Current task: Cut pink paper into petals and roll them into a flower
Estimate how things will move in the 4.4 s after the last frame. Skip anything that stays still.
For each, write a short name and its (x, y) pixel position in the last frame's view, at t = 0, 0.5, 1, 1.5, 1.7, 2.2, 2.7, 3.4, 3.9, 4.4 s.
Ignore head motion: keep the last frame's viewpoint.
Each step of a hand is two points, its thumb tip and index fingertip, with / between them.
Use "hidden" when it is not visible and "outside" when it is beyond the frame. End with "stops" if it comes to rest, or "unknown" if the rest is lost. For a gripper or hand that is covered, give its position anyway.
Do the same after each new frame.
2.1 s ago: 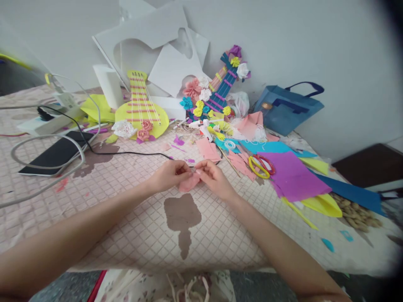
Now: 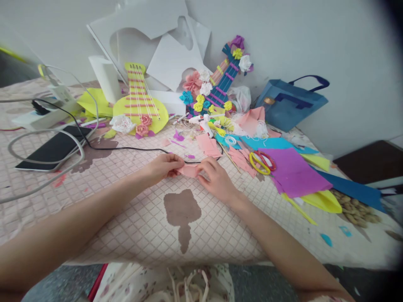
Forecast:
small pink paper petal: (190, 171) (187, 181) (189, 181) (187, 179) stops
left hand: (187, 164)/(182, 166) (181, 183)/(182, 180) (182, 183)/(179, 187) (180, 182)/(179, 180) (181, 180)/(180, 181) (180, 178)/(179, 180) stops
right hand: (201, 176)/(195, 175) (198, 182)/(193, 184) (199, 183)/(193, 183) (197, 182)/(194, 184) (198, 182)/(194, 183) stops

